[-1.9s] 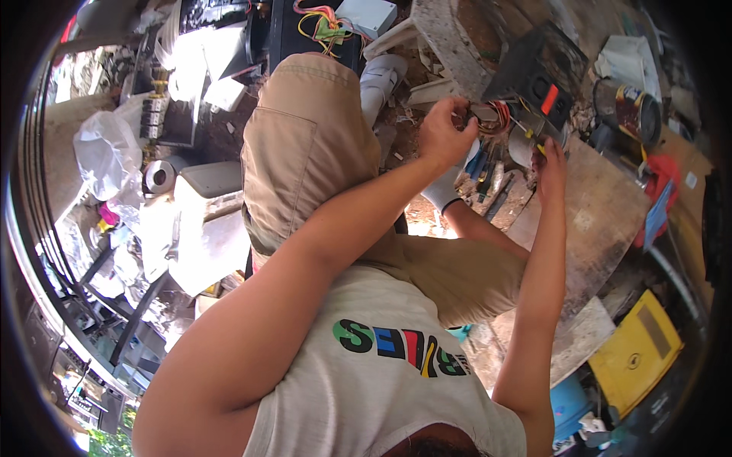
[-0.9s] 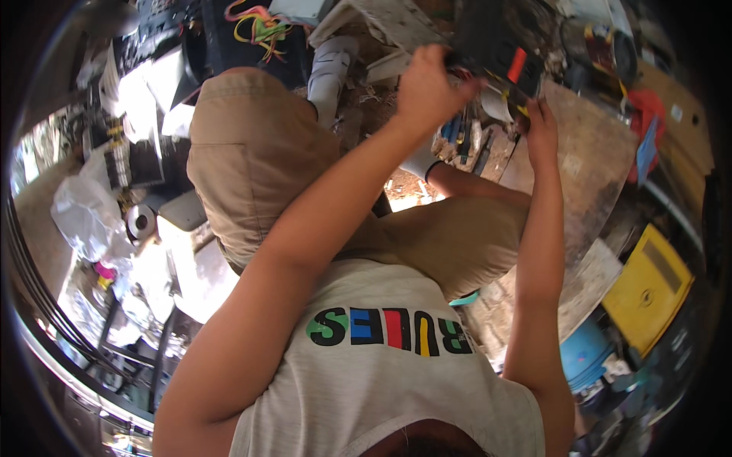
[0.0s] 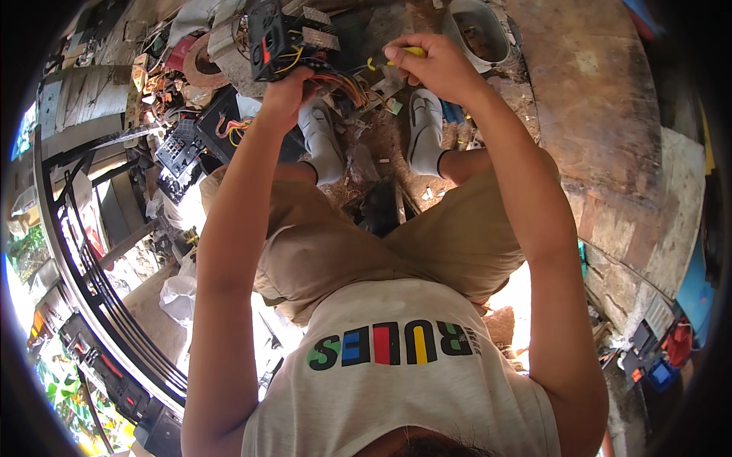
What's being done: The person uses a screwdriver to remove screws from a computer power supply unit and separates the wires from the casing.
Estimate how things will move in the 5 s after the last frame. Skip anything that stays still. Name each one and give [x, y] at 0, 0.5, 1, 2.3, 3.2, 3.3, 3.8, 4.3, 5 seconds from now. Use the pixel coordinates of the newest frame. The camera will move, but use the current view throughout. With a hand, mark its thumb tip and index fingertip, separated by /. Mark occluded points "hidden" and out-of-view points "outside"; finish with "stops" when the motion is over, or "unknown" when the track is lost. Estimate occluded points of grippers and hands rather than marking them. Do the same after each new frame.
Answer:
black power supply unit with wires: [292, 40] [308, 48] [301, 54] [299, 60] [275, 55] [274, 53] [279, 48] stops
yellow and black screwdriver: [389, 58] [381, 83] [376, 54] [318, 71] [307, 55] [301, 55] [304, 67] [310, 63] [320, 71]
left hand: [311, 71]/[314, 65] [306, 74]/[315, 70] [307, 73]/[315, 71] [342, 89]/[330, 68] [337, 66]/[323, 60] [337, 63]/[325, 56] [339, 65]/[327, 58] [346, 66]/[331, 52] [342, 76]/[330, 60]
right hand: [385, 54]/[390, 54] [375, 77]/[381, 90] [367, 44]/[377, 29] [314, 72]/[305, 60] [311, 65]/[309, 53] [312, 69]/[313, 60] [319, 74]/[317, 65] [321, 74]/[315, 68] [321, 84]/[314, 77]

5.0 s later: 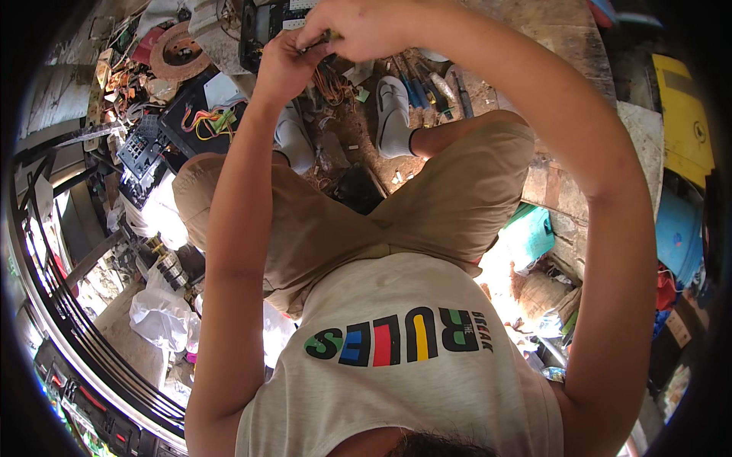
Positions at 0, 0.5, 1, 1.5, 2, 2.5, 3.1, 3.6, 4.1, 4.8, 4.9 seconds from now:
black power supply unit with wires: [274, 23] [272, 24] [271, 23] [284, 38] [300, 35] [297, 35] [314, 30] [316, 21] [320, 21] stops
yellow and black screwdriver: [326, 38] [326, 32] [317, 35] [323, 30] [340, 44] [323, 40] [335, 36] [337, 15] [332, 15] [352, 20] [365, 23]
left hand: [334, 51]/[321, 37] [334, 47]/[323, 34] [338, 50]/[322, 38] [350, 69]/[317, 40] [323, 65]/[316, 50] [312, 58]/[319, 47] [316, 55]/[321, 44] [323, 49]/[324, 38] [324, 52]/[329, 39] [324, 44]/[325, 33] [324, 44]/[325, 30]
right hand: [327, 49]/[317, 44] [329, 39]/[318, 36] [321, 38]/[315, 33] [329, 41]/[335, 33] [344, 45]/[362, 51] [324, 35]/[322, 23] [334, 40]/[325, 27] [326, 14]/outside [321, 8]/outside [347, 15]/[345, 9] [357, 16]/[364, 16]

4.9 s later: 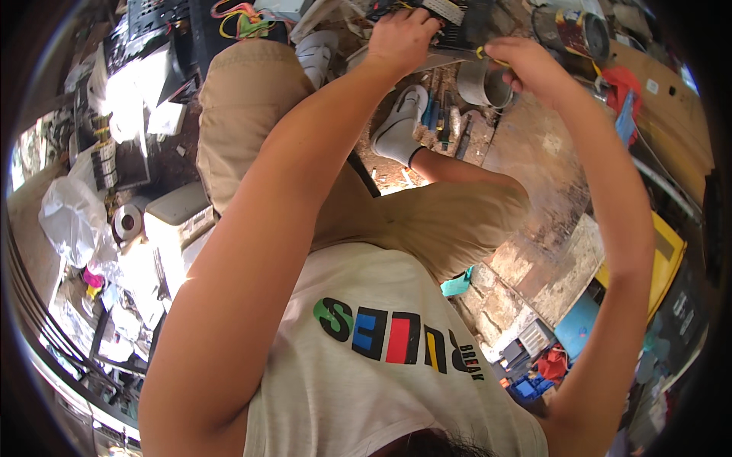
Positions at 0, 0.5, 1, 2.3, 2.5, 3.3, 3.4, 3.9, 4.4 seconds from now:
black power supply unit with wires: [440, 18] [436, 15] [431, 10] outside outside [530, 52] [521, 53] [518, 91] [437, 23]
yellow and black screwdriver: [485, 54] [474, 42] [493, 44] [497, 25] [538, 97] [514, 130] [515, 132] [509, 123] [549, 129]
left hand: [426, 34]/[437, 25] [425, 35]/[436, 27] [432, 45]/[431, 28] [431, 17]/outside outside outside outside [542, 136]/[558, 100] [425, 66]/[446, 51]
right hand: [489, 46]/[487, 48] [479, 46]/[469, 25] [507, 52]/[501, 34] [489, 27]/[485, 26] [536, 85]/[522, 71] [534, 118]/[506, 101] [528, 124]/[504, 98] [512, 116]/[505, 96] [548, 143]/[559, 129]

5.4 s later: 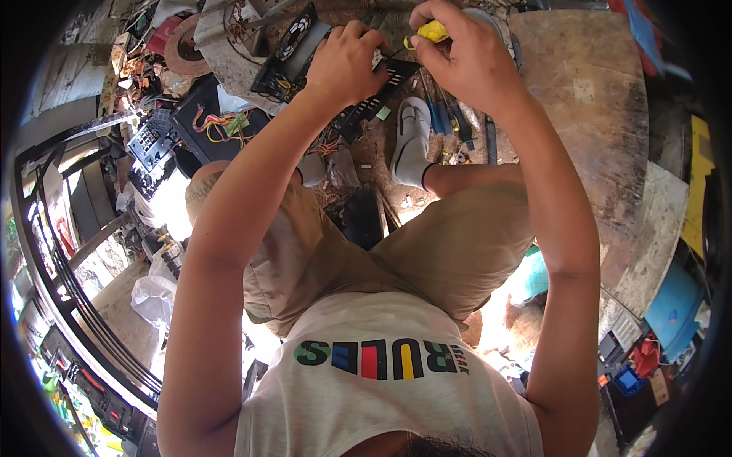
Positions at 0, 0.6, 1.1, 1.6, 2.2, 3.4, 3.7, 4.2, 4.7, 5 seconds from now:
black power supply unit with wires: [329, 71] [331, 70] [325, 71] [325, 70] [338, 75] [332, 64] [341, 44] [335, 54] [327, 56] [347, 82]
yellow and black screwdriver: [419, 38] [423, 36] [389, 47] hidden hidden hidden [471, 41] [424, 48] [420, 40] [442, 60]
left hand: [380, 67]/[381, 40] [379, 62]/[386, 44] [376, 57]/[375, 40] [382, 58]/[381, 39] [382, 66]/[370, 41] [381, 60]/[370, 31] [370, 44]/[355, 9] [377, 69]/[335, 23] [368, 75]/[327, 32] [363, 158]/[304, 38]
right hand: [420, 37]/[425, 18] [424, 37]/[428, 19] [390, 45]/[389, 35] [396, 49]/[394, 40] [437, 52]/[438, 46] [392, 45]/[391, 32] [424, 33]/[437, 36] [393, 72]/[396, 40] [386, 82]/[387, 32] [416, 100]/[407, 46]

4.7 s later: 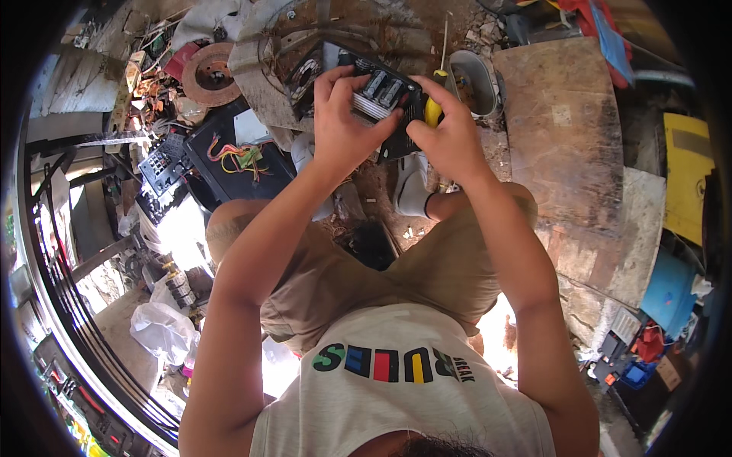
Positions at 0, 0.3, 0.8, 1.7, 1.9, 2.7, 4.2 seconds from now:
black power supply unit with wires: [364, 96] [382, 119] [391, 203] [263, 165] [273, 165] [326, 175] [375, 186]
yellow and black screwdriver: [438, 87] [455, 103] [486, 102] [452, 92] [405, 89] [445, 129] [478, 132]
left hand: [394, 114]/[364, 76] [408, 177]/[378, 82] [344, 160]/[417, 157] [227, 178]/[298, 143] [224, 168]/[294, 137] [271, 171]/[340, 126] [381, 200]/[329, 116]
right hand: [412, 120]/[411, 79] [435, 135]/[429, 92] [470, 144]/[449, 106] [447, 115]/[436, 82] [413, 113]/[401, 73] [479, 134]/[480, 113] [502, 135]/[495, 113]

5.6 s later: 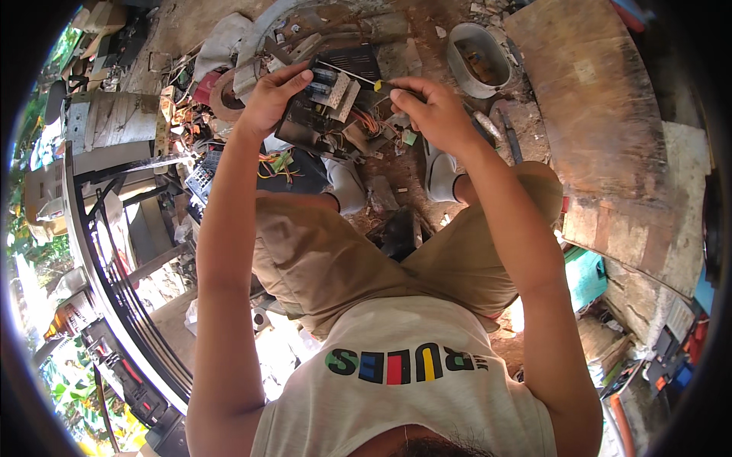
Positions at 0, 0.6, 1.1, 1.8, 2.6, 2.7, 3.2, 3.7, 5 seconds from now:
black power supply unit with wires: [326, 101] [328, 99] [334, 100] [331, 99] [328, 102] [329, 103] [328, 102] [330, 102] [314, 134]
yellow and black screwdriver: [387, 88] [385, 85] [397, 91] [388, 96] [341, 89] [344, 92] [344, 93] [545, 105] [465, 188]
left hand: [309, 73]/[313, 64] [307, 70]/[303, 64] [313, 73]/[309, 66] [310, 75]/[307, 67] [316, 78]/[314, 73] [317, 77]/[315, 72] [312, 77]/[311, 72] [310, 86]/[306, 79] [280, 100]/[275, 92]
right hand: [392, 96]/[390, 89] [386, 90]/[379, 66] [399, 89]/[389, 85] [387, 97]/[378, 94] [335, 112]/[345, 83] [338, 114]/[346, 80] [332, 113]/[348, 84] [533, 105]/[539, 100] [475, 187]/[483, 185]

